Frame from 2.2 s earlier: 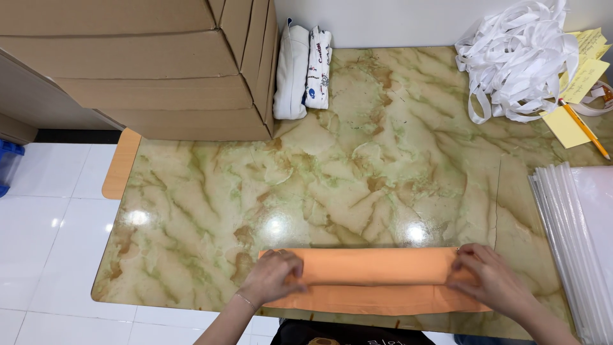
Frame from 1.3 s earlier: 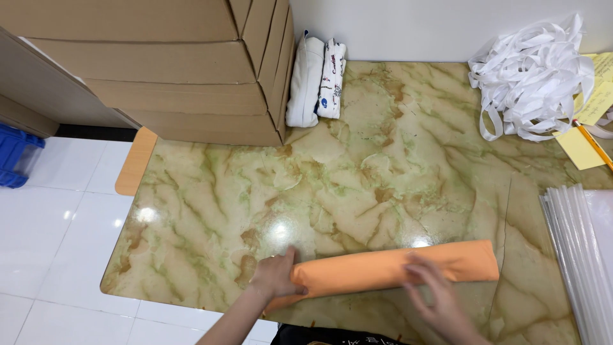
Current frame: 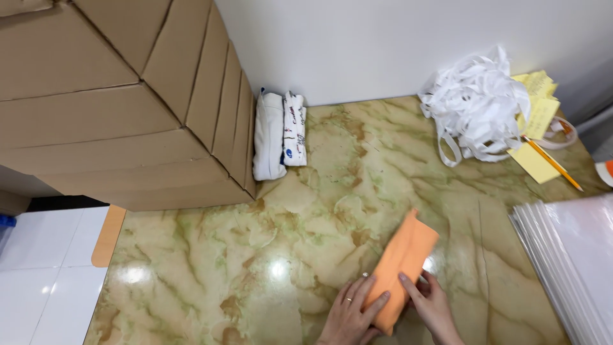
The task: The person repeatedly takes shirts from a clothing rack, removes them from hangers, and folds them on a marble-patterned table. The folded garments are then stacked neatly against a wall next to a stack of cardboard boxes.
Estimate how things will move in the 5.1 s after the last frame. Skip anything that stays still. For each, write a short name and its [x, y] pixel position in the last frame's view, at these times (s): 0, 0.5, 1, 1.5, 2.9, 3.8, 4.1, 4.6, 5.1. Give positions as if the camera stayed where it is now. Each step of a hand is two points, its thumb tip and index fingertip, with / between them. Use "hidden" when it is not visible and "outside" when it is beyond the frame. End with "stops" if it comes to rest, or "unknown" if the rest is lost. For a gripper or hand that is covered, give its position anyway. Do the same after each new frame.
orange shirt: [400, 271] [334, 151] [315, 126] [329, 137] stops
left hand: [381, 327]/[389, 293] [339, 196]/[341, 176] [320, 180]/[322, 155] [342, 279]/[343, 268] unknown
right hand: [403, 275]/[408, 269] [371, 220]/[374, 210] [378, 232]/[377, 222] [501, 289]/[490, 273] unknown

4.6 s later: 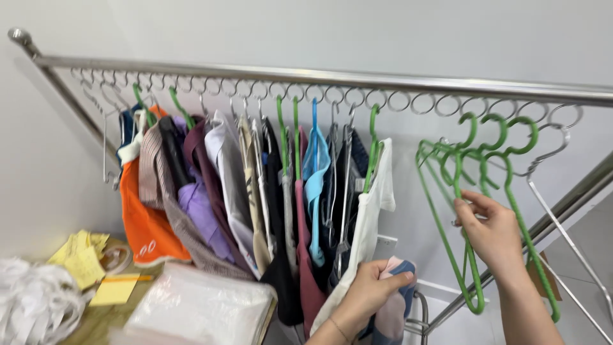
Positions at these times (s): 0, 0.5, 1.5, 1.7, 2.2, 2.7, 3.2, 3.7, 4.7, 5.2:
pink and blue striped shirt: [395, 307] outside hidden hidden outside outside outside outside outside outside
green plastic hanger: [456, 218] [440, 215] hidden hidden hidden hidden hidden hidden hidden hidden
left hand: [412, 276]/[411, 277] [373, 330]/[385, 323] outside outside outside unknown
right hand: [459, 204]/[459, 196] [388, 343]/[388, 319] outside unknown

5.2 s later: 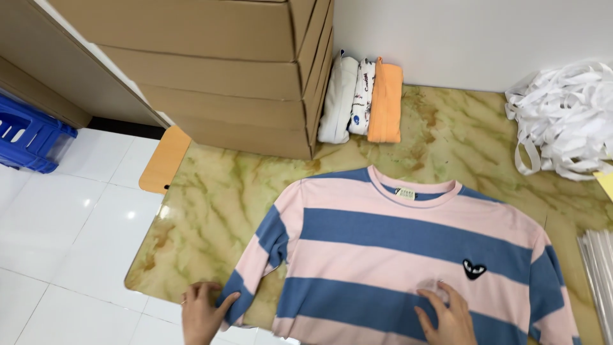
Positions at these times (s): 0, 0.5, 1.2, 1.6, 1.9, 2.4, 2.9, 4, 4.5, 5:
pink and blue striped shirt: [397, 264] [394, 301] [407, 282] [403, 283] [402, 282] [398, 279] [396, 279] [399, 280] [402, 284] [389, 284]
left hand: [236, 296]/[218, 286] [239, 251]/[238, 239] [300, 269]/[314, 249] [293, 257]/[310, 245] [291, 258]/[308, 247] [306, 267]/[326, 256] [298, 271]/[318, 258] outside [434, 309]/[439, 301] [328, 276]/[321, 241]
right hand: [418, 309]/[420, 290] [418, 317]/[431, 293] [325, 340]/[340, 304] outside outside outside outside outside outside outside

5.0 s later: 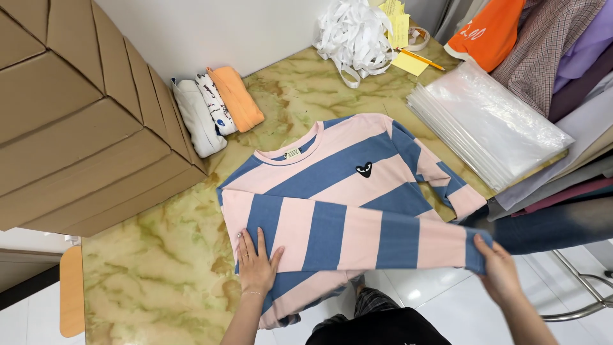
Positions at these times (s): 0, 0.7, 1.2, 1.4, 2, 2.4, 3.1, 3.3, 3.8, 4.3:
pink and blue striped shirt: [326, 216] [329, 210] [348, 196] [341, 199] [338, 209] [337, 211] [339, 209] [336, 205] [330, 207] [320, 195]
left hand: [282, 248]/[257, 227] [375, 233]/[370, 210] [459, 205]/[415, 183] [388, 202]/[389, 192] [281, 338]/[278, 326] [288, 332]/outside outside outside [232, 265]/[218, 263] [241, 196]/[238, 197]
right hand: [474, 236]/[474, 238] [468, 211]/[467, 216] [428, 136]/[424, 130] [381, 221]/[352, 198] [389, 170]/[392, 183] [393, 171]/[392, 176] [396, 166]/[402, 159] [397, 164]/[396, 160] [392, 141]/[397, 135] [364, 131]/[367, 130]

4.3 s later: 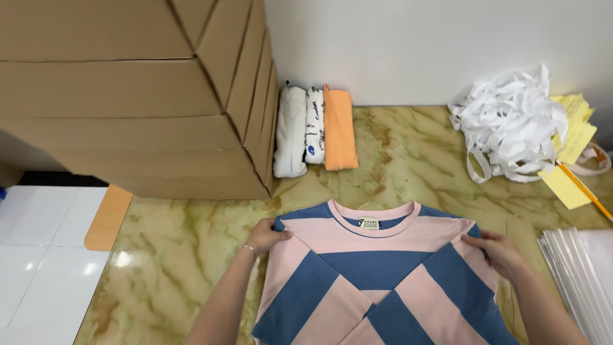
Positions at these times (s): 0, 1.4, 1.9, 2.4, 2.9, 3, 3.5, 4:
pink and blue striped shirt: [374, 283] [378, 336] [376, 336] outside outside outside outside outside
left hand: [291, 235]/[286, 233] [275, 317]/[276, 300] [273, 285]/[279, 273] [278, 323]/[283, 289] [292, 338]/[279, 331] [292, 340]/[283, 310] outside [291, 334]/[293, 310]
right hand: [461, 237]/[464, 236] [476, 324]/[473, 307] [473, 289]/[462, 270] [473, 327]/[456, 286] [477, 331]/[485, 323] [466, 329]/[461, 300] outside/[479, 339] [469, 314]/[460, 294]

